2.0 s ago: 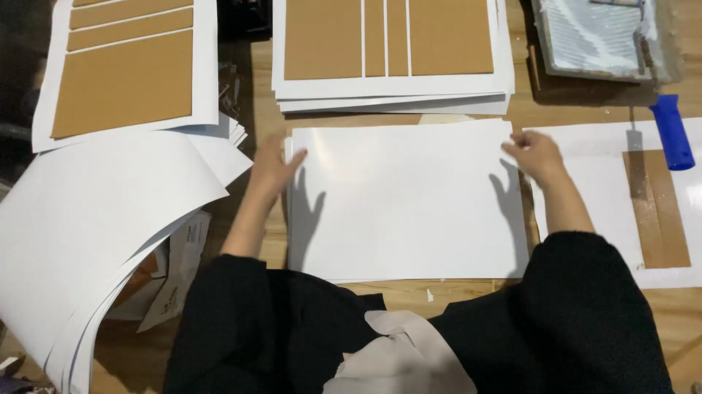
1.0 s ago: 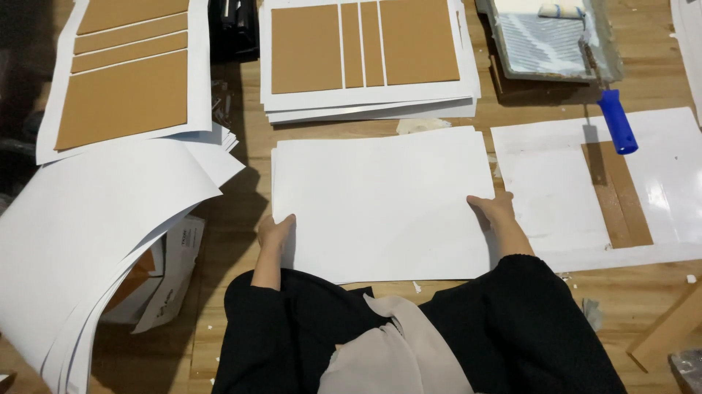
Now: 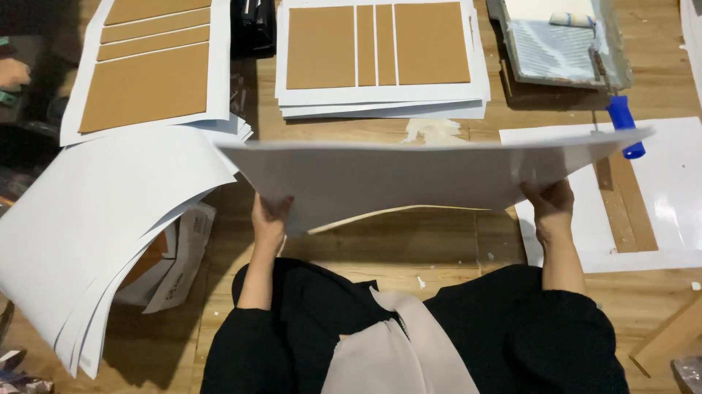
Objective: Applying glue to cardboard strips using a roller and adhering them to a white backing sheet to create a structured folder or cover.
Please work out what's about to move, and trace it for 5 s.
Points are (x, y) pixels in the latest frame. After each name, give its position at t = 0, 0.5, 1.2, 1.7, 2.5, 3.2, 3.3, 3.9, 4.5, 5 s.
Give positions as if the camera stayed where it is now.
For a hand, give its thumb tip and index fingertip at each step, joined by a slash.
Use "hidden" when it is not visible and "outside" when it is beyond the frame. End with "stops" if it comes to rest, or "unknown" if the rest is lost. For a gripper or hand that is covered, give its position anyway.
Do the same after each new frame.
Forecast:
stack of white backing sheets: (417, 175) (381, 199) (391, 183) stops
large brown cardboard panel: hidden hidden outside outside (658, 222) (577, 190) (580, 188) (573, 179) stops
glue roller with blue handle: (610, 90) (610, 90) (610, 90) (610, 90) (610, 90) (610, 90) (610, 90) (613, 88) (651, 129) (689, 198)
left hand: (294, 199)/(274, 181) (295, 209)/(280, 199) (291, 214)/(268, 210) (297, 221)/(269, 214) (295, 211)/(269, 200) (375, 213)/(372, 189) (447, 241)/(459, 224) (528, 256)/(537, 247) (530, 256)/(524, 251) (515, 253)/(520, 243)
right hand: (523, 189)/(545, 168) (475, 194)/(502, 182) outside outside (660, 280)/(659, 252) (542, 201)/(552, 193) (588, 199)/(592, 194) (604, 130)/(643, 101) outside/(691, 147) outside

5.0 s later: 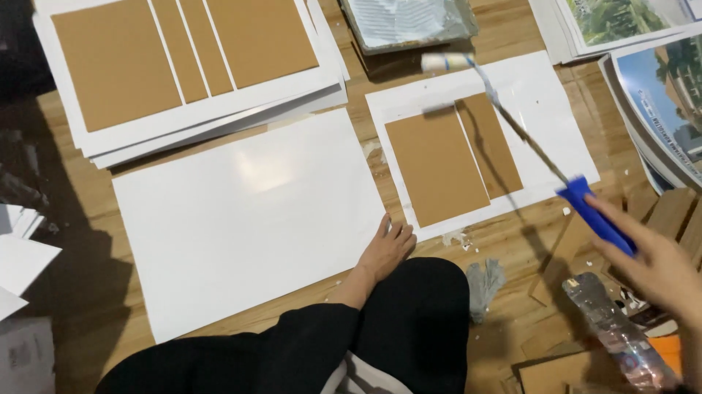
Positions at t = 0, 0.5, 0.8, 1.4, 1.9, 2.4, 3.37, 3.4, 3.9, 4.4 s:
glue roller with blue handle: (537, 151) (480, 188) (524, 268) (487, 219) (487, 249) (542, 269) (530, 216) (521, 205) (529, 230) (555, 275)
right hand: (599, 244)/(590, 196) (530, 262)/(515, 222) (612, 375)/(580, 325) (537, 304)/(524, 263) (543, 341)/(530, 302) (631, 388)/(606, 338) (592, 301)/(580, 260) (579, 285)/(570, 246) (590, 324)/(575, 284) (642, 383)/(617, 341)

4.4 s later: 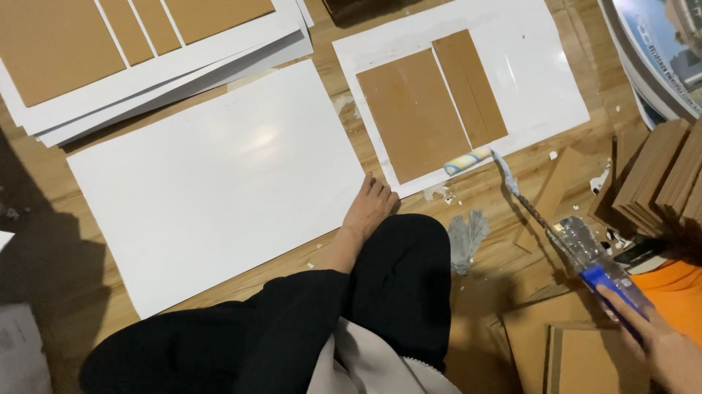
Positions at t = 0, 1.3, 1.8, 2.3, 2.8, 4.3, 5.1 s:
large brown cardboard panel: (414, 115) (414, 115) (414, 115) (414, 115) (414, 115) (272, 127) (168, 212)
glue roller with blue handle: (548, 230) (519, 240) (521, 227) (443, 121) outside hidden hidden
left hand: (396, 202)/(387, 199) (394, 204)/(390, 196) (397, 203)/(392, 196) (391, 202)/(389, 197) (390, 173)/(387, 170) (153, 233)/(157, 223) (118, 256)/(119, 247)
right hand: (628, 329)/(606, 290) (600, 351)/(580, 299) (593, 326)/(578, 285) (490, 199)/(480, 157) (482, 2)/outside (311, 127)/(318, 124) (206, 202)/(210, 204)

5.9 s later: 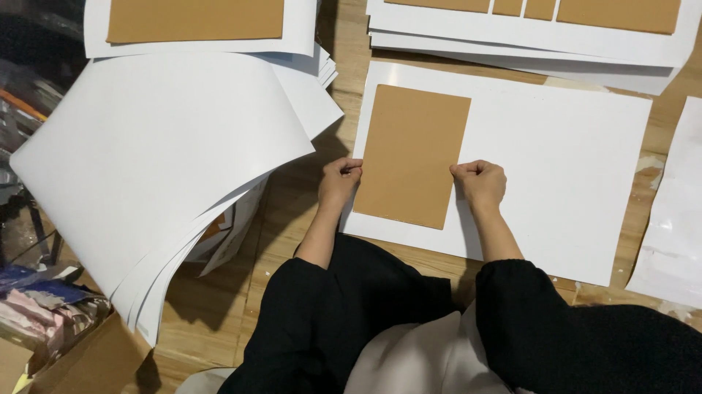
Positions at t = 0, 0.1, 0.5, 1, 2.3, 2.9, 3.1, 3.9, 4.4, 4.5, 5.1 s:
narrow brown cardboard strip: outside outside outside outside outside outside outside (502, 173) (466, 169) stops
left hand: (359, 171)/(362, 163) (360, 172)/(362, 164) (357, 170)/(361, 163) (357, 171)/(362, 165) (361, 172)/(366, 162) (356, 171)/(349, 157) (356, 169)/(349, 156) (432, 189)/(434, 165) (455, 208)/(461, 170) stops
right hand: (453, 171)/(461, 175) (453, 171)/(461, 175) (455, 171)/(463, 174) (455, 170)/(465, 175) (458, 172)/(464, 175) outside outside (522, 198)/(522, 193) (482, 190)/(482, 192) (479, 191)/(482, 193) (474, 193)/(483, 190)

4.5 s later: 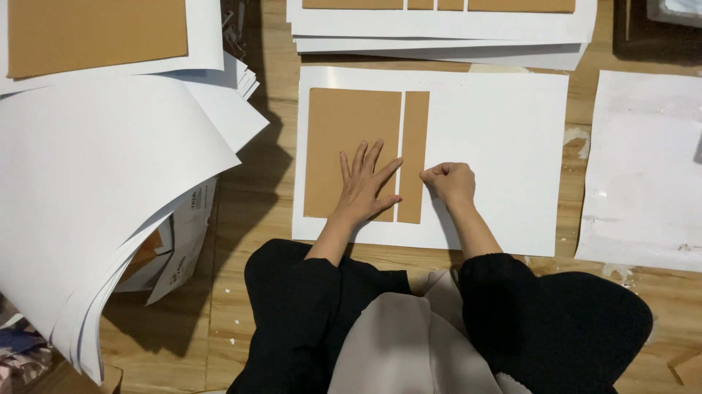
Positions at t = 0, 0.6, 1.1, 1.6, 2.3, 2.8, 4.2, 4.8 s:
narrow brown cardboard strip: (414, 156) (412, 156) (411, 156) (411, 156) (410, 157) (409, 157) (399, 155) (399, 155)
narrow brown cardboard strip: hidden hidden hidden hidden hidden hidden outside (432, 158)
right hand: (425, 178)/(428, 179) (420, 181)/(428, 176) (422, 181)/(427, 175) (422, 181)/(427, 175) (421, 183)/(426, 177) (421, 182)/(427, 177) (684, 195)/(701, 200) (442, 183)/(442, 182)

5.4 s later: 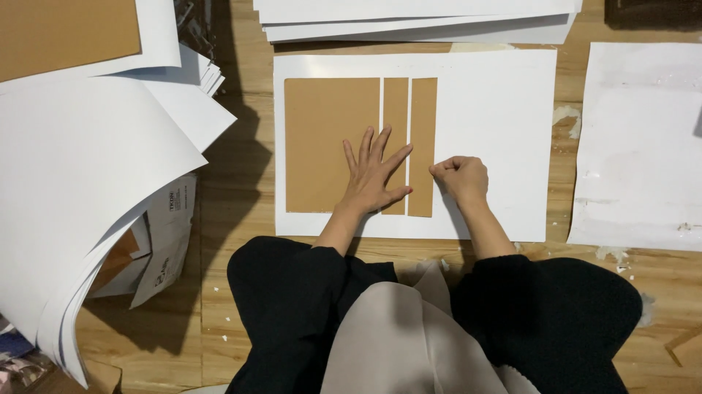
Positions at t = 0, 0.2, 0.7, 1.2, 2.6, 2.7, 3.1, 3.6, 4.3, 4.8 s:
narrow brown cardboard strip: (422, 147) (423, 146) (422, 146) (423, 147) (422, 147) (451, 132) stops
left hand: (411, 190)/(411, 149) (411, 190)/(412, 148) (411, 190)/(412, 148) (412, 189)/(412, 148) (416, 188)/(411, 145) (409, 177)/(403, 137) (362, 147)/(345, 124) (398, 174)/(377, 147) (432, 188)/(419, 159) (428, 185)/(413, 155)
right hand: (437, 171)/(441, 174) (439, 174)/(440, 175) (434, 175)/(439, 173) (435, 176)/(439, 174) (437, 174)/(439, 173) (453, 177)/(458, 168) outside outside outside (602, 360)/(638, 356)

